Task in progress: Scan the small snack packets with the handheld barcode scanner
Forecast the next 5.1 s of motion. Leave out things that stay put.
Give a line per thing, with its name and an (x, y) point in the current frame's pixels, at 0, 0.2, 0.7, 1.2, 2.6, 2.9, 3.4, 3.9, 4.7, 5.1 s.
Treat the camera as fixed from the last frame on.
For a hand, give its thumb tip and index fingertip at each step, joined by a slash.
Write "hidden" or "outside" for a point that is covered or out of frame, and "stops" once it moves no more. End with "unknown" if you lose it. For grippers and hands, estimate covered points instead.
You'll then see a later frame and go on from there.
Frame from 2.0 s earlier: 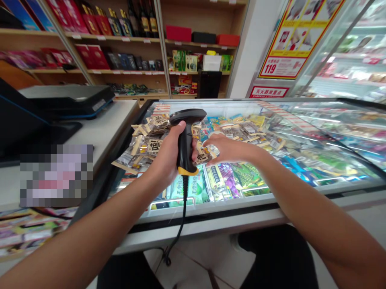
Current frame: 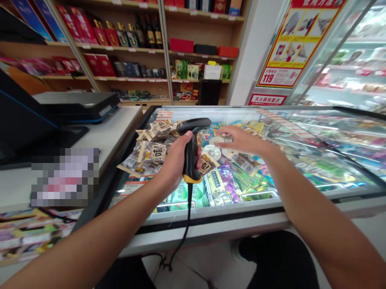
black and yellow barcode scanner: (192, 147) (190, 146) (192, 146) (196, 151) (186, 141) (185, 140) (189, 146) (195, 150) stops
small tan-edged snack packet: (208, 164) (205, 163) (225, 147) (230, 135) hidden hidden hidden hidden hidden hidden
small tan-edged snack packet: hidden hidden hidden hidden (198, 139) (199, 140) (217, 142) (215, 135) (224, 137) hidden
left hand: (192, 131)/(198, 146) (192, 130)/(199, 144) (192, 132)/(201, 148) (198, 134)/(203, 153) (185, 126)/(192, 138) (185, 124)/(192, 138) (191, 131)/(194, 142) (194, 135)/(200, 151) (192, 135)/(199, 148) (192, 136)/(197, 149)
right hand: (218, 148)/(216, 136) (207, 179)/(196, 158) (226, 145)/(215, 146) (232, 131)/(220, 134) (194, 164)/(193, 150) (200, 154)/(196, 156) (222, 134)/(216, 137) (220, 132)/(218, 132) (222, 138)/(218, 133) (222, 141)/(227, 131)

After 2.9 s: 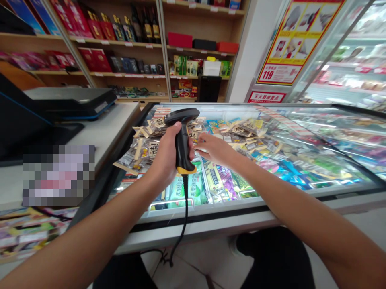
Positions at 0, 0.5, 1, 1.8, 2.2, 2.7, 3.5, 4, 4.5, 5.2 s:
black and yellow barcode scanner: (183, 137) (187, 143) (193, 148) (191, 146) (191, 146) (189, 144) (182, 140) (183, 141) (199, 161) (197, 152)
small tan-edged snack packet: (197, 137) (215, 139) (213, 132) (223, 134) hidden hidden hidden hidden hidden hidden
small tan-edged snack packet: hidden hidden hidden (197, 139) (197, 139) (197, 139) (197, 139) (198, 136) (220, 134) (233, 139)
left hand: (183, 121)/(189, 135) (188, 128)/(192, 139) (192, 132)/(198, 148) (190, 132)/(197, 145) (190, 132)/(195, 146) (189, 129)/(192, 142) (181, 126)/(185, 138) (184, 126)/(188, 139) (213, 149)/(207, 160) (207, 141)/(203, 151)
right hand: (198, 151)/(195, 153) (221, 131)/(214, 134) (219, 129)/(217, 129) (221, 135)/(217, 130) (221, 139)/(225, 128) (213, 148)/(219, 129) (203, 139)/(202, 129) (204, 136)/(203, 135) (223, 127)/(222, 132) (236, 129)/(237, 126)

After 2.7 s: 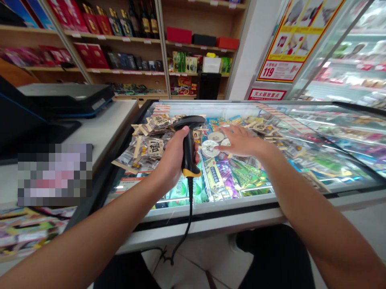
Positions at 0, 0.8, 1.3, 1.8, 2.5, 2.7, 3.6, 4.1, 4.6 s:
black and yellow barcode scanner: (189, 142) (182, 138) (183, 139) (200, 159) (198, 149) (185, 135) (179, 135) (190, 144) (179, 134)
small tan-edged snack packet: (197, 136) (197, 136) (198, 134) (221, 132) (233, 137) (233, 144) hidden hidden hidden
small tan-edged snack packet: hidden hidden hidden hidden hidden hidden (199, 123) (214, 113) (234, 124)
left hand: (189, 126)/(192, 139) (180, 123)/(185, 136) (183, 123)/(188, 136) (213, 147)/(208, 158) (208, 138)/(203, 149) (191, 119)/(191, 133) (180, 119)/(183, 132) (197, 127)/(197, 144) (181, 118)/(185, 134)
right hand: (213, 146)/(219, 127) (203, 137)/(202, 126) (204, 134)/(203, 133) (224, 124)/(222, 129) (236, 126)/(237, 124) (225, 126)/(224, 120) (200, 118)/(202, 115) (215, 113)/(216, 107) (235, 118)/(238, 108)

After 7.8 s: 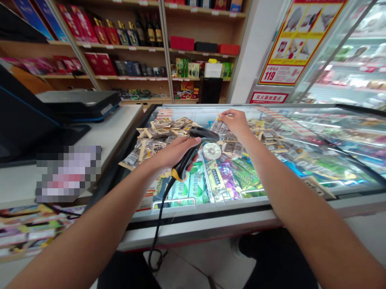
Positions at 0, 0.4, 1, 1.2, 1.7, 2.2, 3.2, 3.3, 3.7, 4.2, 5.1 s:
black and yellow barcode scanner: (192, 150) (193, 150) (175, 129) (175, 128) (187, 139) (197, 152) (163, 121) (161, 121) (169, 129) (184, 142) (182, 139)
small tan-edged snack packet: hidden hidden (192, 138) (191, 136) (217, 122) (216, 123) hidden hidden hidden hidden hidden
small tan-edged snack packet: hidden hidden (180, 165) (180, 165) (180, 165) (180, 165) (180, 165) (180, 165) (188, 169) (210, 144) (211, 143)
left hand: (202, 138)/(196, 154) (204, 138)/(199, 158) (178, 112)/(184, 125) (178, 113)/(183, 125) (195, 126)/(190, 139) (207, 140)/(203, 156) (163, 103)/(170, 118) (163, 103)/(168, 118) (172, 113)/(175, 127) (191, 127)/(189, 143) (189, 125)/(188, 142)
right hand: (218, 116)/(220, 118) (221, 117)/(222, 118) (191, 144)/(191, 136) (194, 141)/(196, 143) (219, 111)/(218, 114) (222, 113)/(222, 116) (198, 133)/(201, 133) (181, 152)/(189, 149) (187, 166)/(194, 158) (213, 139)/(215, 130) (214, 138)/(216, 129)

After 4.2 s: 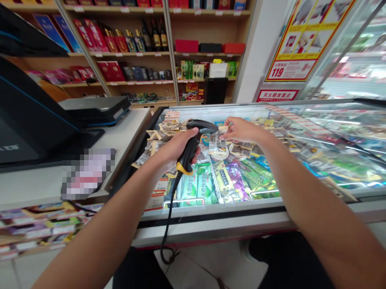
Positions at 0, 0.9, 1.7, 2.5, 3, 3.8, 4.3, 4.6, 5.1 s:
black and yellow barcode scanner: (193, 143) (191, 140) (185, 135) (172, 126) (173, 127) (197, 144) (186, 133) (183, 131) (174, 124)
small tan-edged snack packet: hidden hidden hidden (184, 158) (233, 117) (232, 114) (255, 127) (252, 130) hidden
left hand: (199, 129)/(198, 144) (198, 126)/(197, 143) (190, 119)/(190, 134) (171, 108)/(178, 122) (173, 107)/(182, 123) (207, 134)/(202, 148) (192, 117)/(191, 131) (187, 114)/(189, 127) (175, 104)/(181, 118)
right hand: (221, 139)/(222, 130) (222, 139)/(223, 130) (264, 119)/(267, 115) (178, 159)/(184, 151) (214, 129)/(215, 125) (218, 127)/(224, 125) (258, 117)/(266, 120) (251, 124)/(263, 121) (182, 147)/(195, 144)

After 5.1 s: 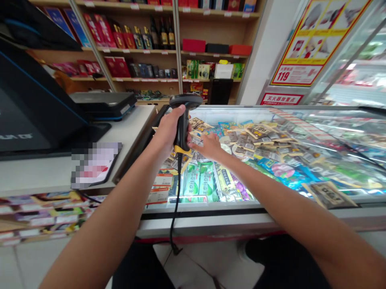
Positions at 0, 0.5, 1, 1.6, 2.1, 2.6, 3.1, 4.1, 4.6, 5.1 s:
black and yellow barcode scanner: (183, 121) (192, 132) (203, 142) (194, 132) (186, 125) (187, 129) (199, 144) (187, 128) (184, 123) (197, 138)
small tan-edged snack packet: (197, 140) (215, 130) (229, 120) (249, 138) hidden hidden hidden hidden hidden hidden
small tan-edged snack packet: hidden hidden hidden hidden (200, 127) (223, 120) (225, 121) hidden hidden hidden
small tan-edged snack packet: hidden hidden hidden hidden hidden hidden hidden hidden (196, 137) (221, 126)
left hand: (186, 102)/(190, 116) (200, 117)/(198, 130) (213, 132)/(207, 151) (202, 119)/(198, 131) (189, 114)/(190, 124) (195, 119)/(191, 128) (210, 133)/(206, 150) (191, 115)/(192, 126) (185, 111)/(188, 122) (203, 124)/(204, 139)
right hand: (187, 145)/(199, 143) (212, 130)/(218, 125) (227, 121)/(232, 116) (244, 135)/(242, 139) (206, 134)/(202, 126) (225, 119)/(224, 126) (226, 121)/(229, 128) (249, 123)/(250, 118) (190, 147)/(195, 133) (222, 119)/(225, 122)

